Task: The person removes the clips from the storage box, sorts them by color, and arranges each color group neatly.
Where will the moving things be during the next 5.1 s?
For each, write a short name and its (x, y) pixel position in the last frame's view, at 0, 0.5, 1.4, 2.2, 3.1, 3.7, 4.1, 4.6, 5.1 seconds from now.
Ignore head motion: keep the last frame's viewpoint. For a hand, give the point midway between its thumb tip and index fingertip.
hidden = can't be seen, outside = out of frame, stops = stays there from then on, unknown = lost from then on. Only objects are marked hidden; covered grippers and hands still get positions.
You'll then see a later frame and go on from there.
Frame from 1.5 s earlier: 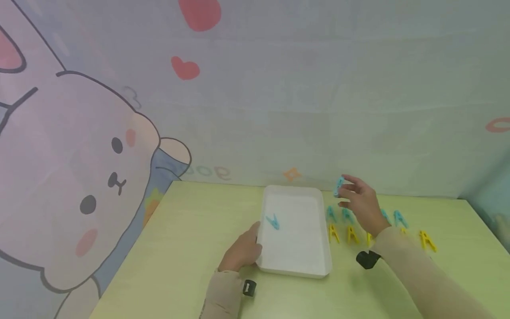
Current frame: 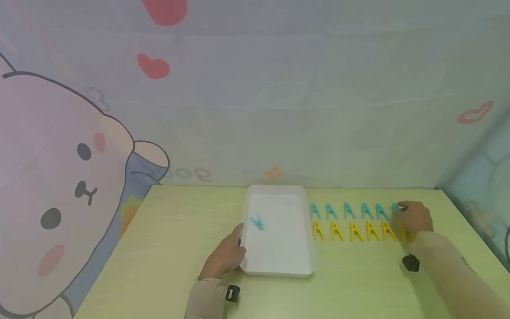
blue plastic clip: (258, 222) (258, 222) (258, 222) (258, 222) (259, 225) (260, 227) (265, 200) (312, 175) (332, 211)
right hand: (386, 205) (384, 208) (347, 163) (264, 208) (258, 219) (261, 222) (260, 196) (303, 171) (322, 203)

